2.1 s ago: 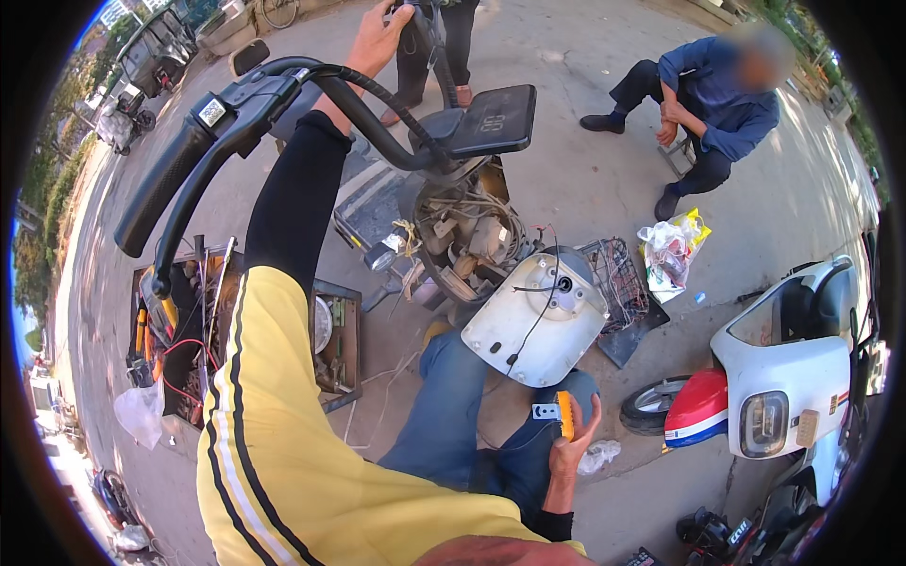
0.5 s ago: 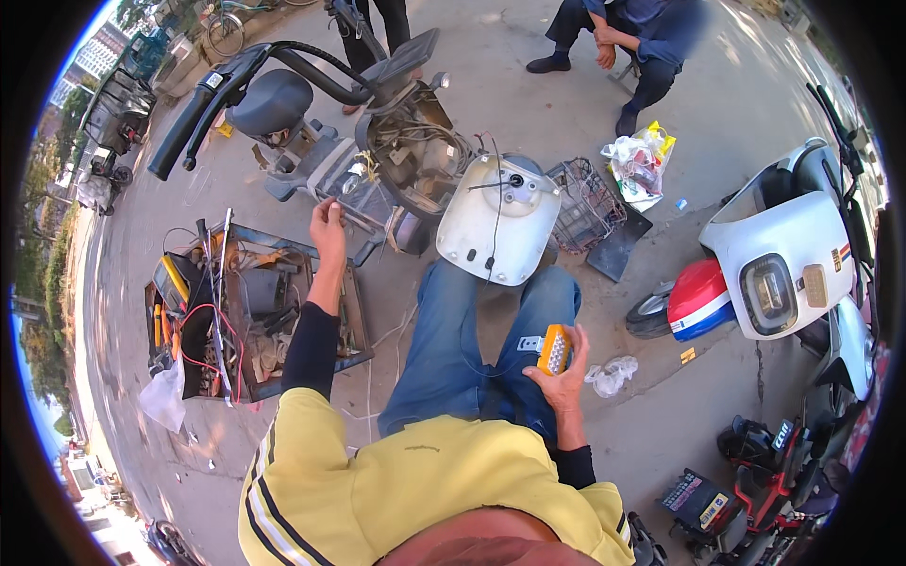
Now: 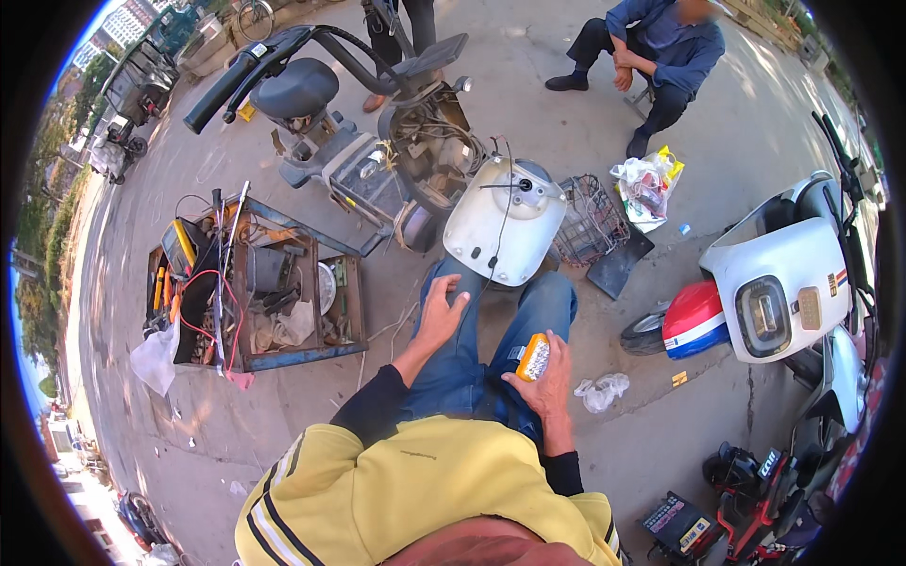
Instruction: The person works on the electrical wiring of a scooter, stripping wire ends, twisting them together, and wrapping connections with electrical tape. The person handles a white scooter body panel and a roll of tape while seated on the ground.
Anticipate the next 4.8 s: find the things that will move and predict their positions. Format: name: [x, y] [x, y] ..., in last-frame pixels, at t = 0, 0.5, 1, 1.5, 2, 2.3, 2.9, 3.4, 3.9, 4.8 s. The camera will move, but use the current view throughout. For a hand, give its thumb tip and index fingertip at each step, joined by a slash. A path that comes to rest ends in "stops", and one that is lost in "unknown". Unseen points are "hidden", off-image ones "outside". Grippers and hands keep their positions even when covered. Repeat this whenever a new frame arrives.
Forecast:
orange LED lamp: [534, 358] [545, 361] [569, 368] [562, 369] [562, 364] [556, 363] [528, 366] [532, 373] stops
left hand: [464, 295]/[456, 277] [473, 297]/[462, 276] [464, 241]/[448, 235] [473, 253]/[462, 247] [481, 261]/[472, 251] [477, 262]/[464, 247] [475, 267]/[456, 249] [453, 238]/[439, 224] [495, 147]/[492, 132] [499, 147]/[493, 144]
right hand: [507, 378]/[552, 333] [516, 373]/[567, 340] [541, 378]/[586, 348] [535, 379]/[583, 351] [534, 372]/[581, 345] [523, 375]/[578, 344] [511, 379]/[541, 331] [529, 157]/[544, 147] [507, 146]/[511, 140] [509, 141]/[515, 144]

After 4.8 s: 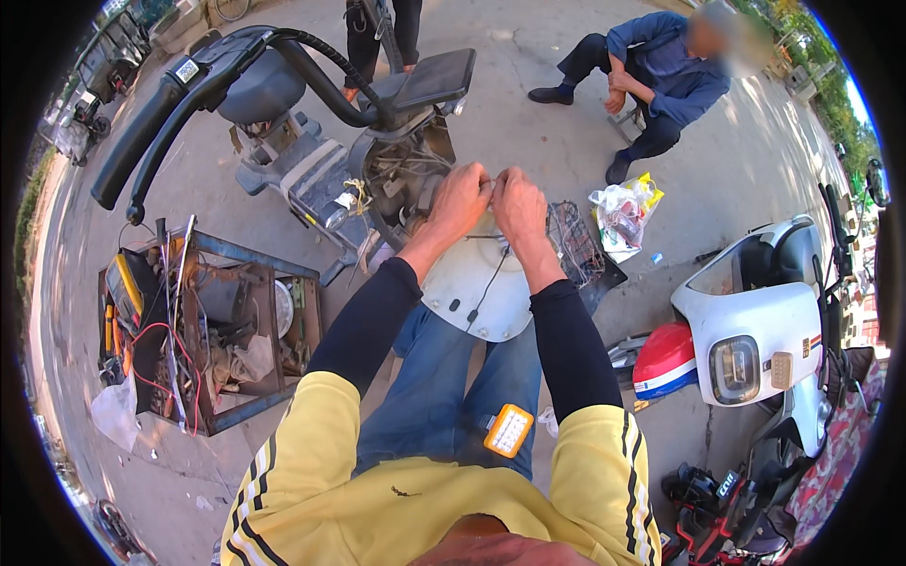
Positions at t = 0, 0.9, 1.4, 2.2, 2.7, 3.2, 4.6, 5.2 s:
white scooter body panel: [478, 280] [489, 276] [493, 272] [520, 292] [519, 301] [514, 304] [488, 306] [485, 305]
thin black cable: [498, 266] [505, 267] [508, 265] [527, 270] [516, 284] [508, 279] [498, 324] [498, 301]
left hand: [488, 185]/[480, 181] [447, 295]/[427, 269] [461, 337]/[432, 313] [483, 371]/[478, 357] [475, 366]/[473, 360] [468, 356]/[466, 354] [463, 409]/[467, 406] [452, 390]/[443, 382]
right hand: [500, 179]/[505, 182] [515, 220]/[525, 191] [534, 285]/[540, 270] [569, 293]/[570, 285] [566, 303]/[569, 297] [560, 308]/[565, 298] [539, 301]/[543, 287] [514, 308]/[542, 278]

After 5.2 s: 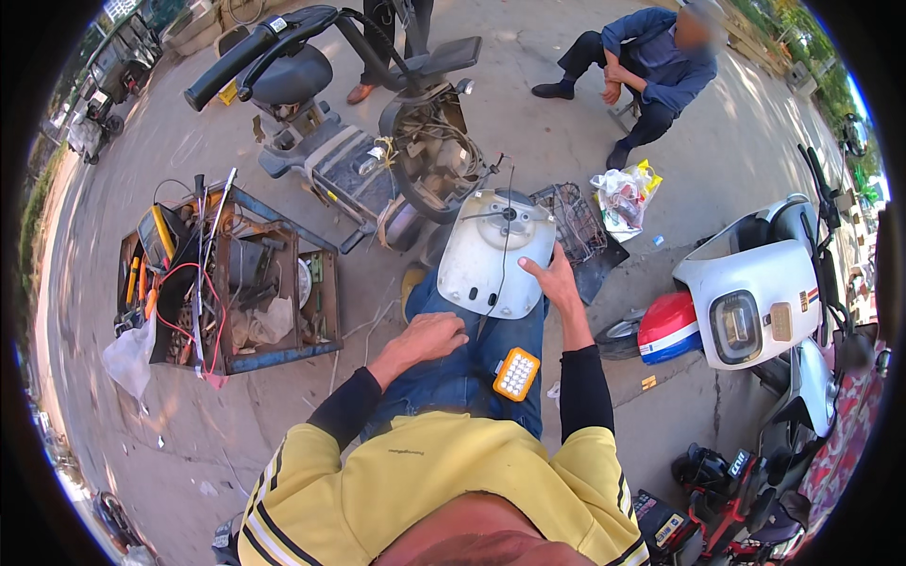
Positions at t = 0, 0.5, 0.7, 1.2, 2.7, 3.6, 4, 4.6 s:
left hand: [465, 339]/[457, 333] [479, 228]/[474, 225] [494, 169]/[490, 163] [504, 162]/[502, 156] [494, 157]/[493, 155] [486, 153]/[483, 148] [486, 158]/[485, 150] [489, 161]/[487, 158]
right hand: [522, 260]/[546, 237] [551, 198]/[556, 191] [530, 177]/[530, 175] [511, 169]/[515, 163] [506, 154]/[509, 154] [501, 159]/[501, 156] stops

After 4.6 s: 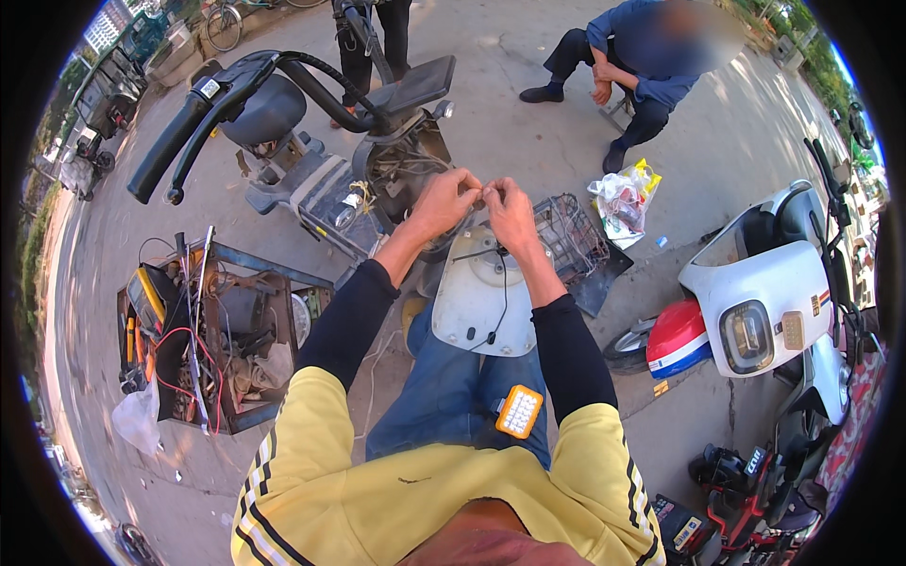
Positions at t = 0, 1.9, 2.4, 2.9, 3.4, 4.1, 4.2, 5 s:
white scooter body panel: [486, 293] [486, 293] [497, 291] [483, 308] [486, 319] stops
thin black cable: [505, 283] [575, 374] [589, 389] [606, 318] [557, 274] [500, 255] [498, 257] [488, 258]
left hand: [477, 192]/[474, 188] [440, 252]/[422, 228] [460, 290]/[451, 283] [440, 299]/[437, 294] [442, 314]/[436, 309] [435, 261]/[432, 245] [440, 257]/[437, 239] [458, 250]/[449, 241]
right hand: [489, 187]/[490, 191] [686, 369]/[686, 351] [713, 351]/[713, 335] [673, 242]/[672, 238] [540, 233]/[536, 229] [473, 232]/[469, 225] [470, 235]/[465, 227] [463, 238]/[458, 233]

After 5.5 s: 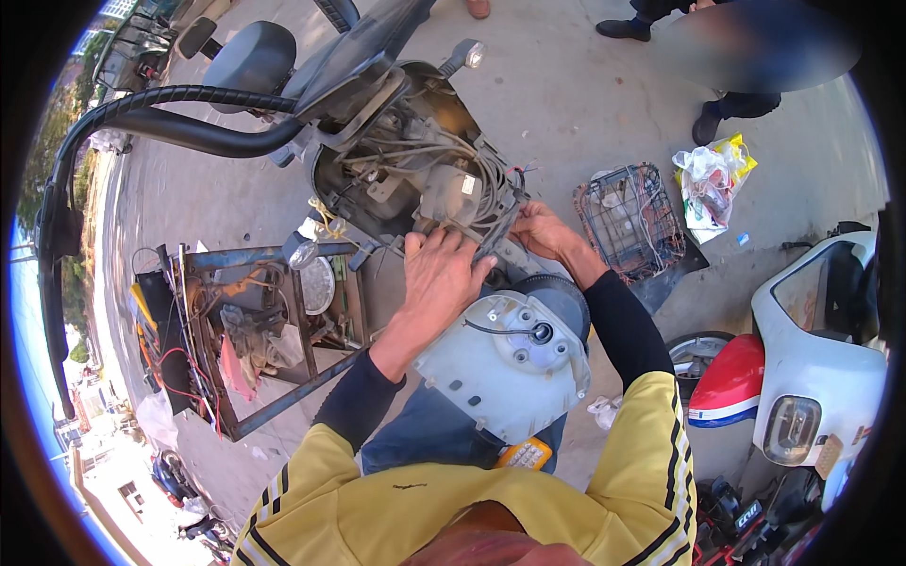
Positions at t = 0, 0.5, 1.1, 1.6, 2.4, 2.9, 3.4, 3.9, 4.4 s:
white scooter body panel: [504, 365] [504, 365] [504, 365] [504, 365] [504, 365] [503, 359] [504, 363] [488, 363] [659, 282]
thin black cable: hidden hidden hidden [506, 235] [517, 237] [425, 259] [432, 243] [446, 234] [440, 254]
left hand: [491, 261]/[478, 240] [491, 259]/[479, 232] [481, 254]/[469, 243] [466, 253]/[465, 242] [445, 252]/[445, 251] [414, 253]/[409, 252] [416, 244]/[410, 240] [430, 232]/[423, 228] [412, 224]/[405, 219]
right hand: [502, 224]/[492, 208] [499, 225]/[494, 218] [509, 237]/[497, 221] [526, 242]/[517, 232] [536, 243]/[528, 233] [548, 269]/[552, 252] [563, 280]/[570, 260] [569, 305]/[581, 272] [754, 306]/[738, 281]

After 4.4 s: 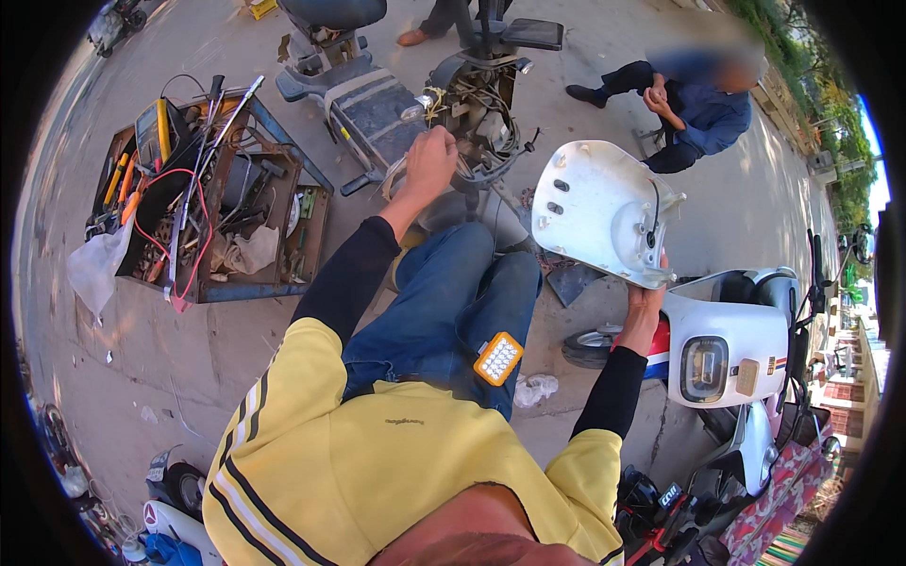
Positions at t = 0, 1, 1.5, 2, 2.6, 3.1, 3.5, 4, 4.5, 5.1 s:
white scooter body panel: [602, 215] [510, 284] [459, 282] [466, 285] [463, 286] [470, 290] stops
thin black cable: [462, 173] [468, 158] [492, 158] [496, 154] [505, 158] [502, 160] [479, 168] [485, 175] [497, 184] [497, 187]
left hand: [450, 146]/[446, 142] [459, 130]/[455, 126] [486, 148]/[483, 143] [489, 151]/[487, 144] [498, 157]/[495, 154] [502, 156]/[500, 155] [480, 164]/[476, 164] [483, 162]/[478, 164] [517, 133]/[517, 118] [525, 137]/[521, 131]
right hand: [661, 250]/[648, 237] [583, 276]/[572, 263] [521, 259]/[519, 256] [529, 264]/[524, 256] [519, 241]/[518, 231] [502, 163]/[502, 150] [479, 184]/[482, 170] [496, 178]/[493, 177] [515, 181]/[510, 178] [516, 185]/[510, 184]

